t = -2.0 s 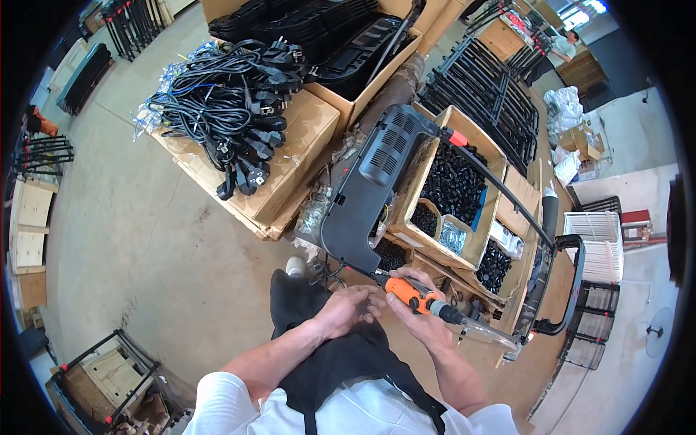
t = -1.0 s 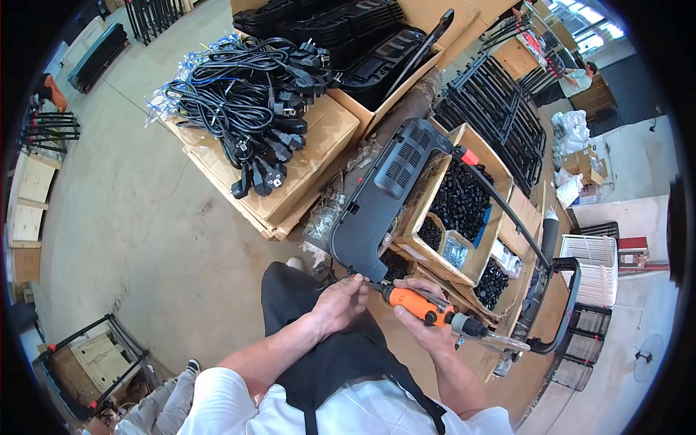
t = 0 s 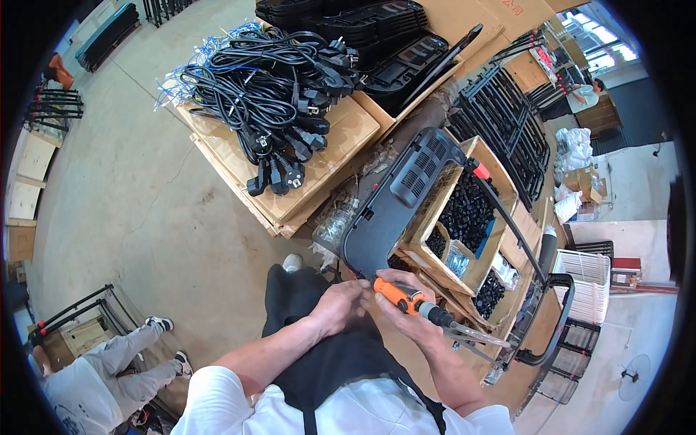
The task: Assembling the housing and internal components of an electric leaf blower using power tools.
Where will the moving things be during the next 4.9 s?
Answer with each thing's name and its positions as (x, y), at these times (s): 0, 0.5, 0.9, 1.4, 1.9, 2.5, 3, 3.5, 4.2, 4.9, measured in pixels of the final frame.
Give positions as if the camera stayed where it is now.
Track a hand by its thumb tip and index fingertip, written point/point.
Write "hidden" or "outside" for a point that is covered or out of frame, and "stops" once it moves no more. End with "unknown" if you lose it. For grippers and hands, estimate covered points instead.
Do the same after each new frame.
orange pneumatic screwdriver: (402, 298) (397, 293) (423, 280) (411, 252) (395, 249) (445, 239) (505, 212) (514, 166) (498, 157) (510, 156)
left hand: (360, 283)/(368, 286) (355, 278)/(362, 283) (356, 251)/(365, 256) (363, 249)/(376, 256) (364, 254)/(373, 267) (371, 217)/(378, 227) (440, 189)/(445, 195) (455, 190)/(461, 197) (452, 176)/(454, 180) (445, 154)/(453, 158)
right hand: (381, 299)/(387, 276) (377, 298)/(385, 275) (398, 284)/(411, 256) (384, 252)/(395, 226) (371, 249)/(378, 229) (419, 243)/(437, 214) (487, 212)/(498, 191) (502, 163)/(507, 151) (486, 158)/(488, 148) (497, 154)/(500, 140)

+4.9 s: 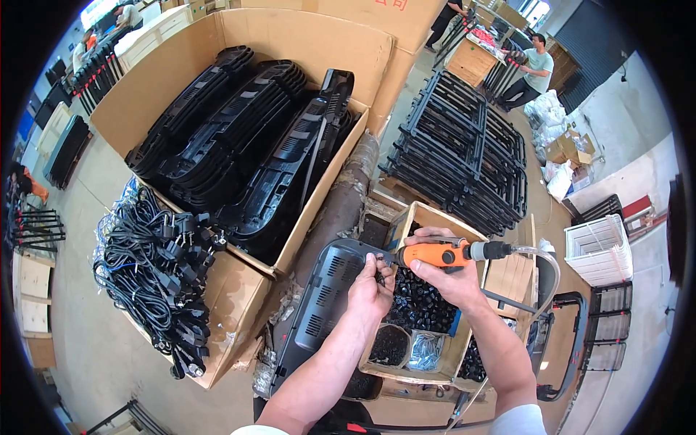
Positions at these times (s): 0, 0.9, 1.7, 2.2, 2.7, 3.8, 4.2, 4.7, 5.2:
orange pneumatic screwdriver: (437, 254) (399, 231) (410, 248) (405, 265) (400, 264) (356, 254) (352, 251) (474, 384) (499, 376)
left hand: (367, 255)/(377, 258) (375, 275)/(389, 273) (345, 273)/(358, 273) (335, 269)/(348, 268) (336, 271)/(347, 271) (366, 331)/(379, 330) (358, 354)/(369, 354) (365, 378)/(370, 380) (380, 377)/(372, 377)
right hand: (414, 264)/(420, 233) (379, 244)/(381, 227) (383, 261)/(387, 228) (375, 282)/(381, 245) (368, 282)/(374, 245) (330, 267)/(330, 248) (328, 268)/(333, 240) (447, 390)/(472, 359) (487, 378)/(501, 356)

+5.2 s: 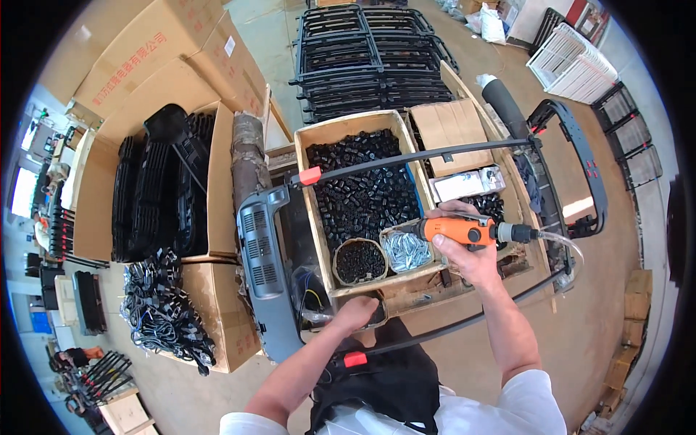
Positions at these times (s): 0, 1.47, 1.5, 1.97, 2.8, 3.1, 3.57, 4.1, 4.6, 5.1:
orange pneumatic screwdriver: (460, 231) (397, 199) stops
small black plastic clip: hidden (361, 273) (361, 274) (354, 282) (310, 306) (293, 314) (280, 325) (272, 325) (265, 326) (259, 327)
small silver metal pin: hidden hidden hidden (365, 278) (310, 306) hidden hidden hidden hidden (257, 323)
left hand: (373, 296)/(372, 300) (357, 276)/(361, 267) (356, 277)/(360, 268) (352, 288)/(356, 279) (310, 306)/(321, 302) (292, 314)/(303, 309) (278, 329)/(288, 320) (260, 340)/(262, 330) (263, 334)/(265, 322) (260, 335)/(259, 322)
right hand: (435, 241)/(440, 206) (386, 242)/(393, 241) (388, 241)/(395, 240) (375, 276)/(372, 270) (319, 307)/(314, 299) (295, 314)/(287, 310) (285, 334)/(275, 325) (271, 330)/(265, 322) (272, 329)/(265, 318) (263, 324)/(258, 317)

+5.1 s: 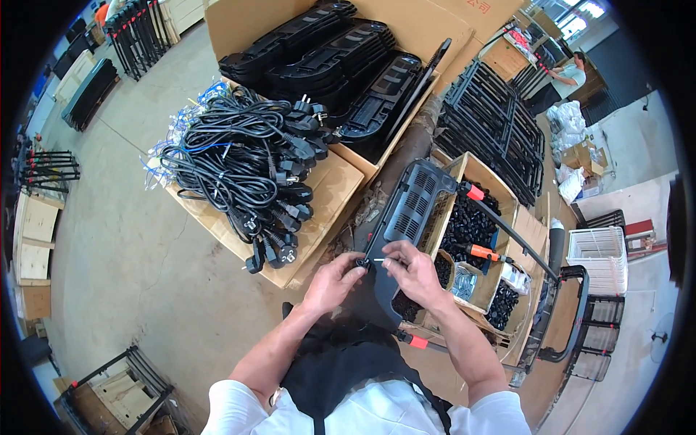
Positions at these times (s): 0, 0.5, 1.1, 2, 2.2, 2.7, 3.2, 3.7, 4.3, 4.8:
orange pneumatic screwdriver: (484, 252) (484, 252) (484, 252) (484, 252) (484, 252) (484, 252) (484, 252) (483, 249) (504, 250) (501, 240)
handful of black screws: hidden hidden hidden hidden hidden hidden (431, 269) (440, 276) (431, 270) (421, 241)
left hand: (361, 271)/(360, 259) (385, 266)/(387, 265) (389, 238)/(398, 245) (418, 272)/(419, 276) (426, 275)/(425, 278) (434, 261)/(432, 263) (423, 254)/(431, 260) (442, 265)/(443, 267) (434, 253)/(439, 257) (416, 221)/(427, 223)
right hand: (387, 265)/(386, 257) (395, 260)/(392, 254) (408, 196)/(410, 186) (430, 268)/(431, 261) (424, 265)/(422, 259) (421, 275)/(421, 269) (445, 273)/(442, 264) (467, 246)/(469, 246) (484, 247)/(490, 239) (474, 245)/(484, 225)

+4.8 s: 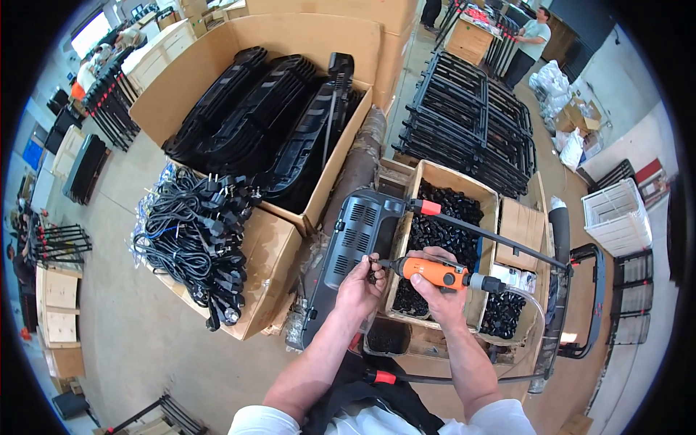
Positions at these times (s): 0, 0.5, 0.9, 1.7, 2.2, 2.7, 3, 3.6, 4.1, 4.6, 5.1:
orange pneumatic screwdriver: (435, 272) (401, 249) (370, 214) (349, 198) (365, 239) (369, 240) (362, 229) (342, 221) (357, 258) (365, 310) (363, 325)
handful of black screws: (372, 276) (369, 274) (367, 289) (357, 273) (351, 264) (352, 267) (365, 275) hidden hidden hidden hidden
left hand: (363, 257)/(376, 256) (360, 256)/(373, 254) (366, 269)/(378, 269) (352, 257)/(363, 258) (340, 244)/(351, 243) (342, 248)/(353, 244) (358, 256)/(371, 256) (359, 283)/(370, 289) (343, 299)/(355, 299) (330, 294)/(344, 297) (328, 304)/(340, 300)
right hand: (414, 278)/(427, 251) (389, 254)/(406, 227) (364, 221)/(380, 197) (348, 210)/(354, 194) (363, 248)/(378, 219) (367, 251)/(381, 222) (361, 239)/(375, 213) (345, 233)/(350, 216) (358, 266)/(371, 236) (367, 317)/(380, 285) (365, 328)/(377, 297)

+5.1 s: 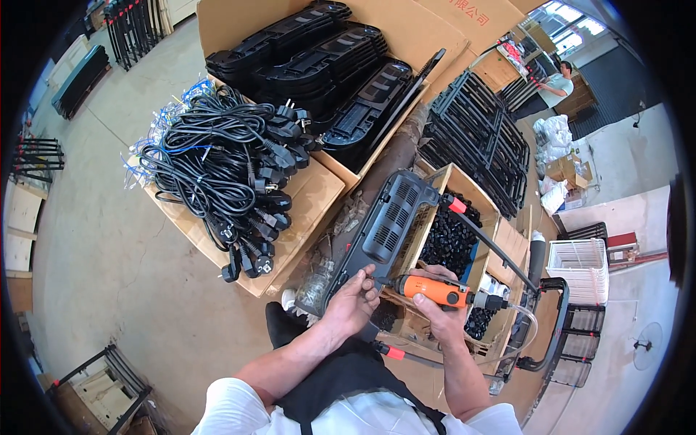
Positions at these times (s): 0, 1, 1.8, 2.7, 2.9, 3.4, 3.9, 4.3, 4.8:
orange pneumatic screwdriver: (436, 290) (385, 284) (410, 310) (381, 307) (373, 305) (457, 336) (465, 419) (430, 364) (418, 333)
left hand: (359, 270)/(371, 269) (360, 303)/(370, 301) (342, 289)/(355, 292) (345, 295)/(357, 293) (351, 302)/(364, 300) (373, 309)/(384, 311) (427, 261)/(428, 266) (402, 334)/(390, 329) (395, 341)/(378, 342)
right hand: (415, 298)/(428, 270) (370, 289)/(376, 266) (395, 316)/(408, 286) (368, 312)/(378, 286) (361, 309)/(367, 287) (427, 346)/(450, 320) (446, 420)/(453, 412) (419, 360)/(416, 357) (405, 372)/(396, 374)

